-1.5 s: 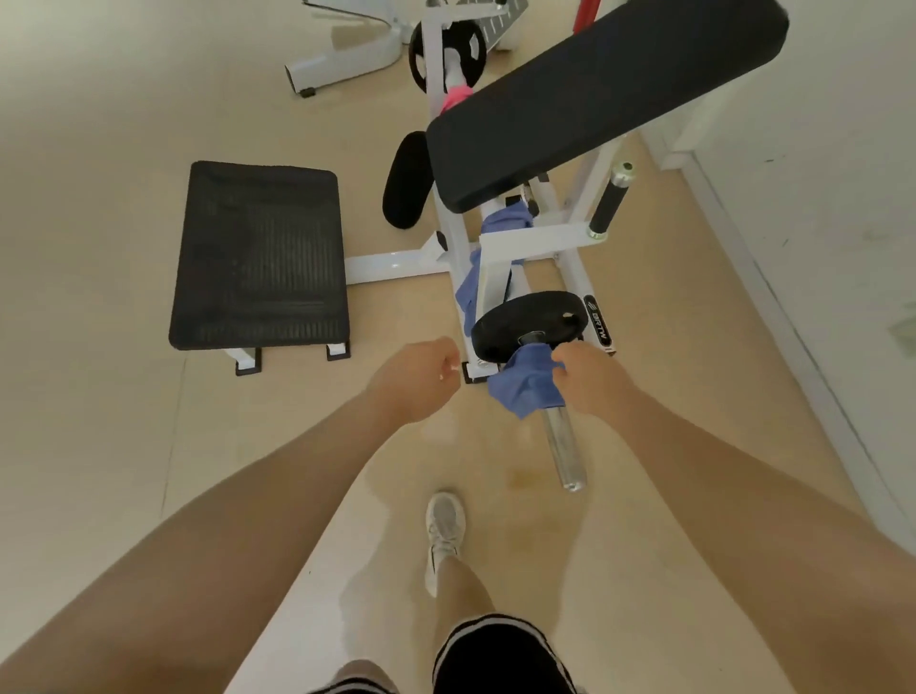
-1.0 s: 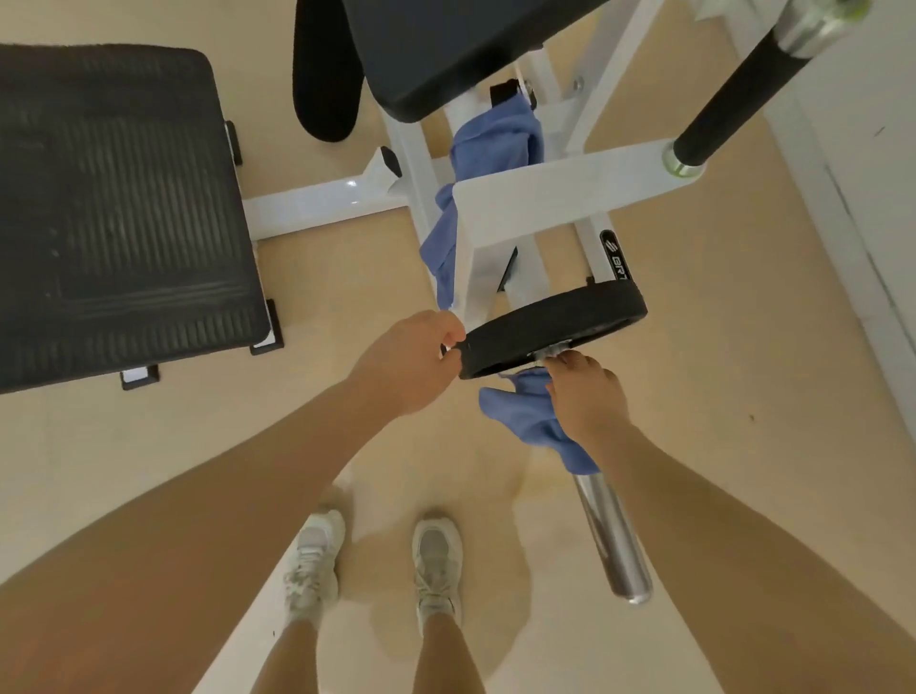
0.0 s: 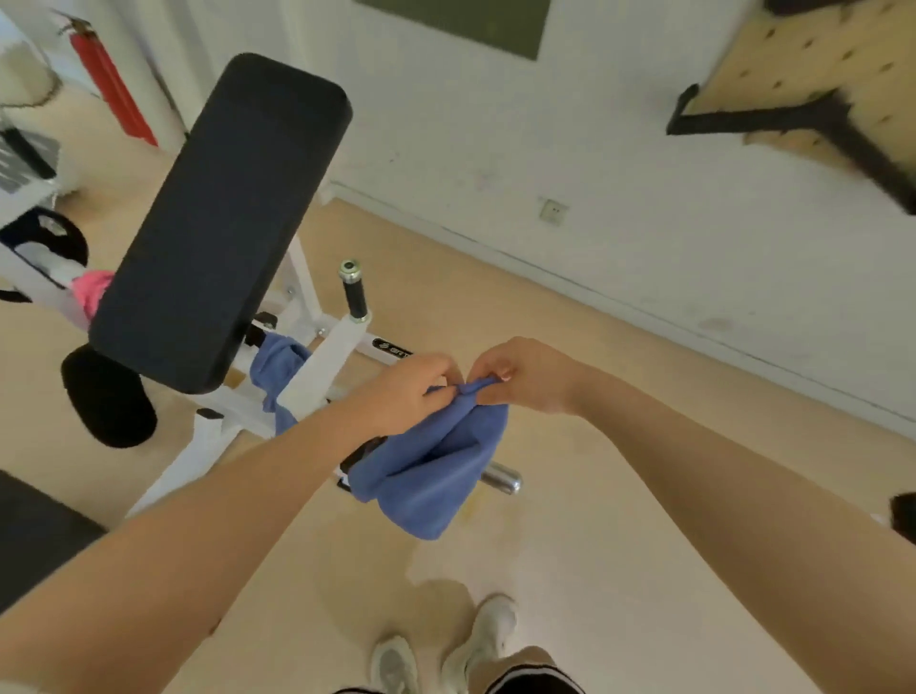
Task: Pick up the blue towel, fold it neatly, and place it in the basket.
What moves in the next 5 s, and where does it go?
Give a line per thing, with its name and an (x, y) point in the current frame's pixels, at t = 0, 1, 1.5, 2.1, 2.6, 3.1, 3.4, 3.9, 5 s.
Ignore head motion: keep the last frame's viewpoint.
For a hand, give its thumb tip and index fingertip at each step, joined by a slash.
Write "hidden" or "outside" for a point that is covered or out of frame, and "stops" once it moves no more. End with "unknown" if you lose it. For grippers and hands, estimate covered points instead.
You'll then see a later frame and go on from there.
blue towel: (432, 461) outside outside outside outside outside outside outside outside
left hand: (450, 385)/(454, 389) outside outside outside outside outside outside outside (860, 553)/(839, 544)
right hand: (477, 395)/(468, 391) outside outside outside outside outside outside outside (911, 540)/(890, 532)

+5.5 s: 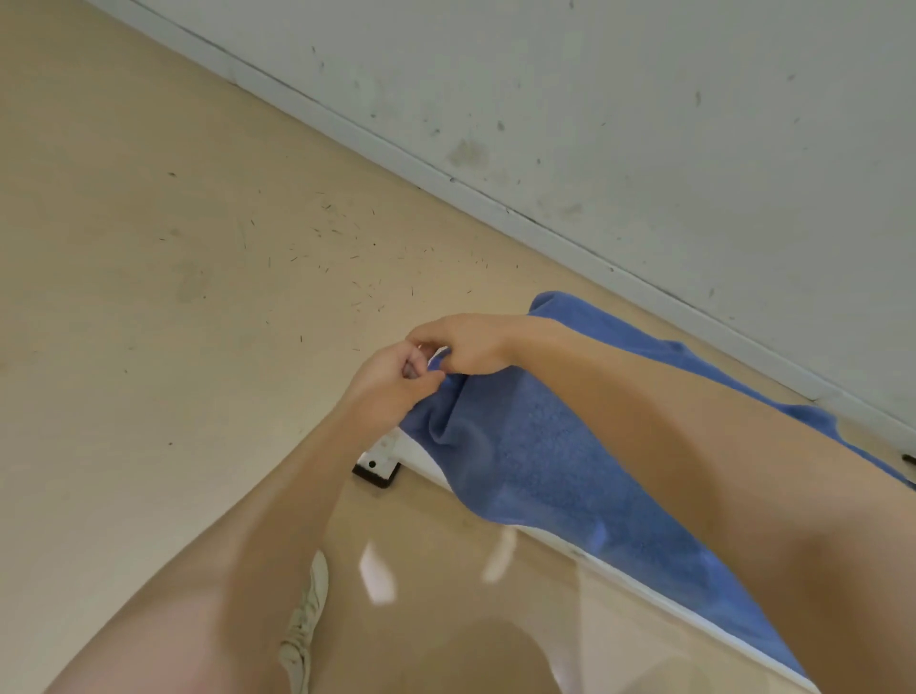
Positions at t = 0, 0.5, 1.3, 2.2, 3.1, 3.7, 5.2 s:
blue towel: (572, 465) (599, 474) (715, 483) (749, 510) (739, 507) (747, 516) (700, 497)
left hand: (432, 372)/(418, 378) (454, 375)/(447, 377) (668, 428)/(641, 437) outside (711, 327)/(701, 336) (678, 337)/(692, 342) (664, 314)/(641, 272)
right hand: (444, 366)/(411, 366) (494, 346)/(494, 339) (693, 257)/(648, 238) outside/(909, 455) (847, 453)/(872, 447) (842, 410)/(876, 435) (868, 408)/(871, 394)

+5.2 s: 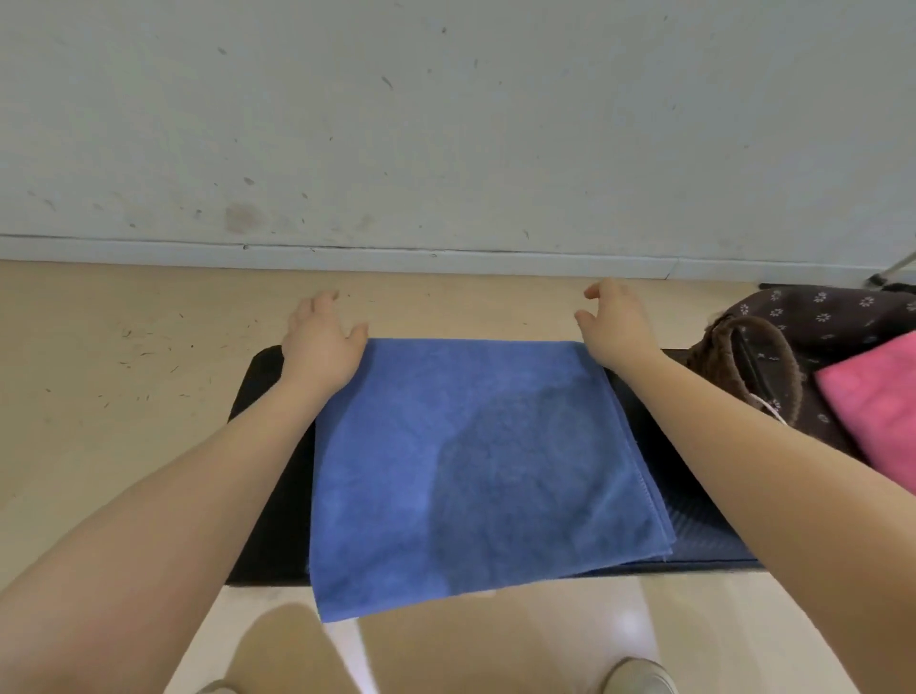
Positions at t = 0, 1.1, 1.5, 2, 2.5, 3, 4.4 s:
blue towel: (479, 465) (481, 480) (484, 478) (490, 468) (479, 482) (477, 487) (499, 593)
left hand: (359, 317)/(328, 286) (380, 548)/(353, 545) (381, 586)/(335, 534) (316, 589)/(348, 573) (296, 615)/(325, 616) (306, 567)/(314, 577) (288, 605)/(292, 645)
right hand: (582, 306)/(589, 290) (660, 483)/(681, 512) (671, 502)/(653, 501) (684, 500)/(665, 492) (648, 510)/(673, 541) (634, 535)/(673, 554) (715, 556)/(697, 558)

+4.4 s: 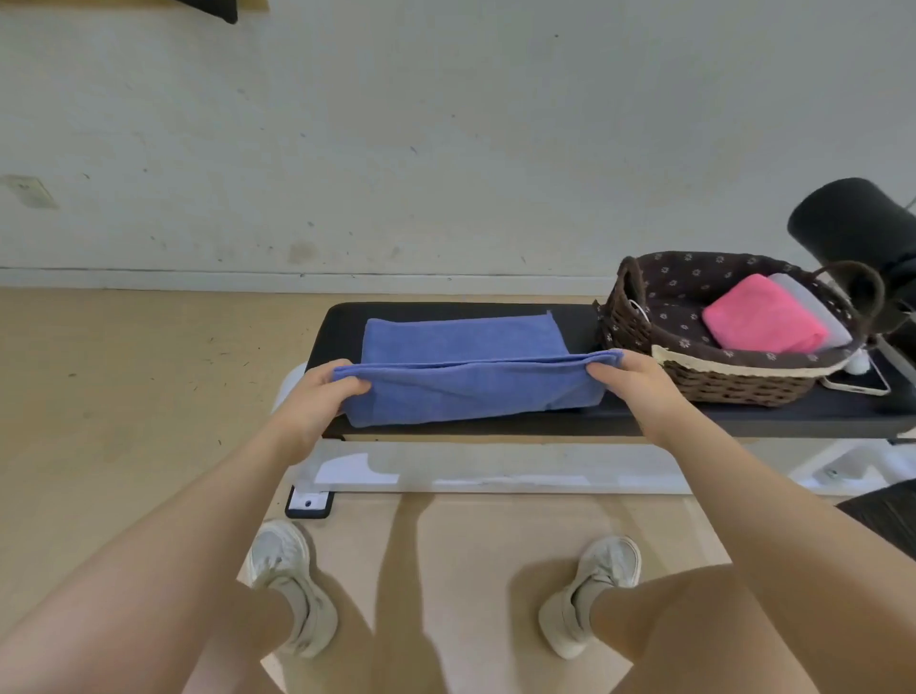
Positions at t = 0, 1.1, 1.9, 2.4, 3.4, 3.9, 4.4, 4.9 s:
blue towel: (472, 375) (467, 350) (457, 337) (462, 347) (444, 340) (432, 345) (420, 348) (428, 337)
left hand: (366, 380)/(369, 390) (377, 313)/(384, 328) (444, 333)/(435, 304) (444, 348)/(417, 318) (445, 332)/(455, 306) (439, 332)/(449, 328) (390, 347)/(357, 334) (408, 326)/(409, 325)
right hand: (588, 361)/(577, 360) (549, 316)/(550, 322) (448, 332)/(452, 314) (523, 338)/(536, 315) (470, 331)/(470, 317) (458, 328)/(451, 335) (435, 364)/(441, 325) (459, 345)/(455, 333)

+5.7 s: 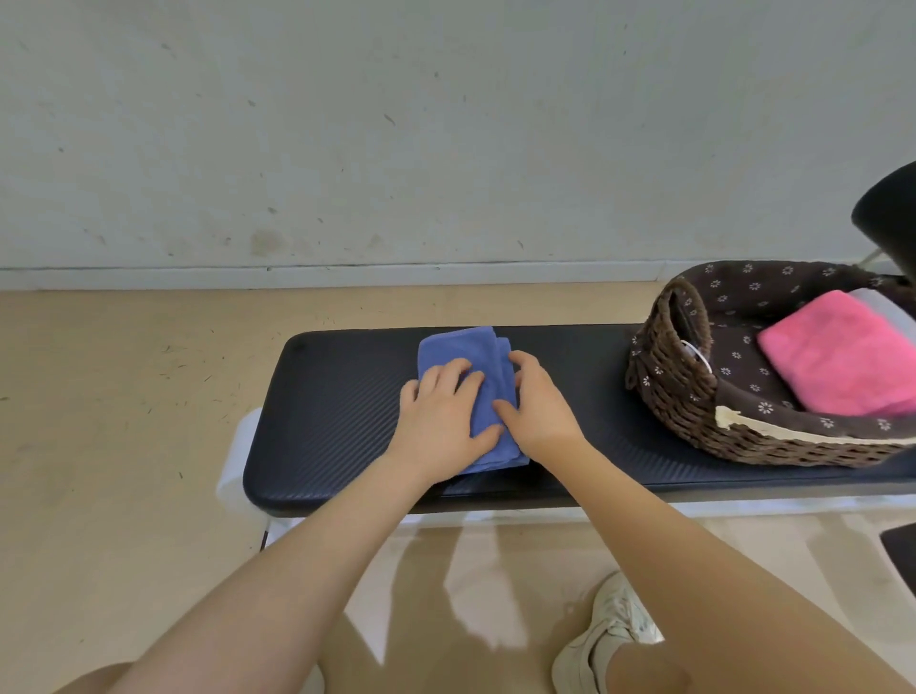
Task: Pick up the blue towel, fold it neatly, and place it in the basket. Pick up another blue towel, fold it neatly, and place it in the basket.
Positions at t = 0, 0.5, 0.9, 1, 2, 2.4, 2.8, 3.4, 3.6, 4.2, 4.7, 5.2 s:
blue towel: (475, 393) (468, 412) (528, 382) (563, 378) (805, 342) (795, 340) (806, 352) stops
left hand: (498, 417)/(480, 360) (486, 369)/(478, 370) (509, 331)/(512, 334) (539, 326)/(540, 321) (770, 360)/(728, 327) (749, 350)/(740, 335) (807, 317)/(779, 321) (168, 590)/(181, 570) outside unknown
right hand: (493, 399)/(505, 352) (478, 399)/(482, 405) (512, 414)/(505, 407) (578, 371)/(551, 369) (804, 361)/(836, 317) (764, 389)/(750, 330) (782, 315)/(767, 310) (255, 573)/(243, 552) (18, 687)/(26, 668) unknown

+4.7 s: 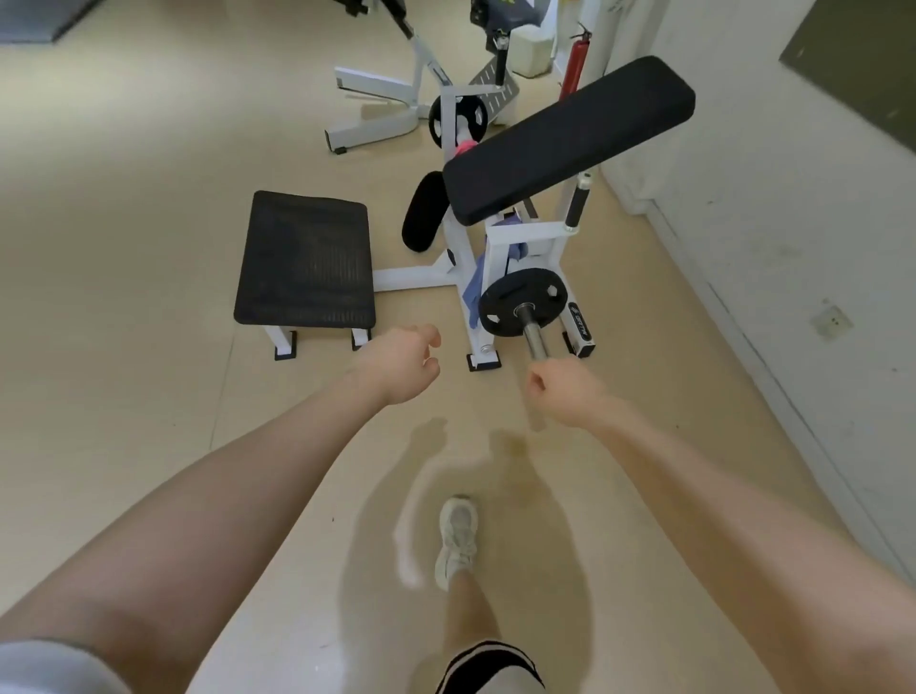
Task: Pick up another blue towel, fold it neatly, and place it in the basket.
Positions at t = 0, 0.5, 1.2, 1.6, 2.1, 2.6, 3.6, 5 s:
blue towel: (490, 266) (490, 266) (493, 289) (493, 306) (511, 219) (602, 206) outside outside
left hand: (431, 354)/(435, 338) (433, 149)/(434, 148) (464, 177)/(466, 182) (472, 191)/(477, 195) (519, 113)/(514, 104) (622, 60)/(615, 72) outside outside
right hand: (543, 379)/(538, 394) (524, 178)/(525, 188) (495, 214)/(495, 214) (502, 226)/(503, 223) (530, 117)/(527, 115) (606, 59)/(609, 68) outside outside

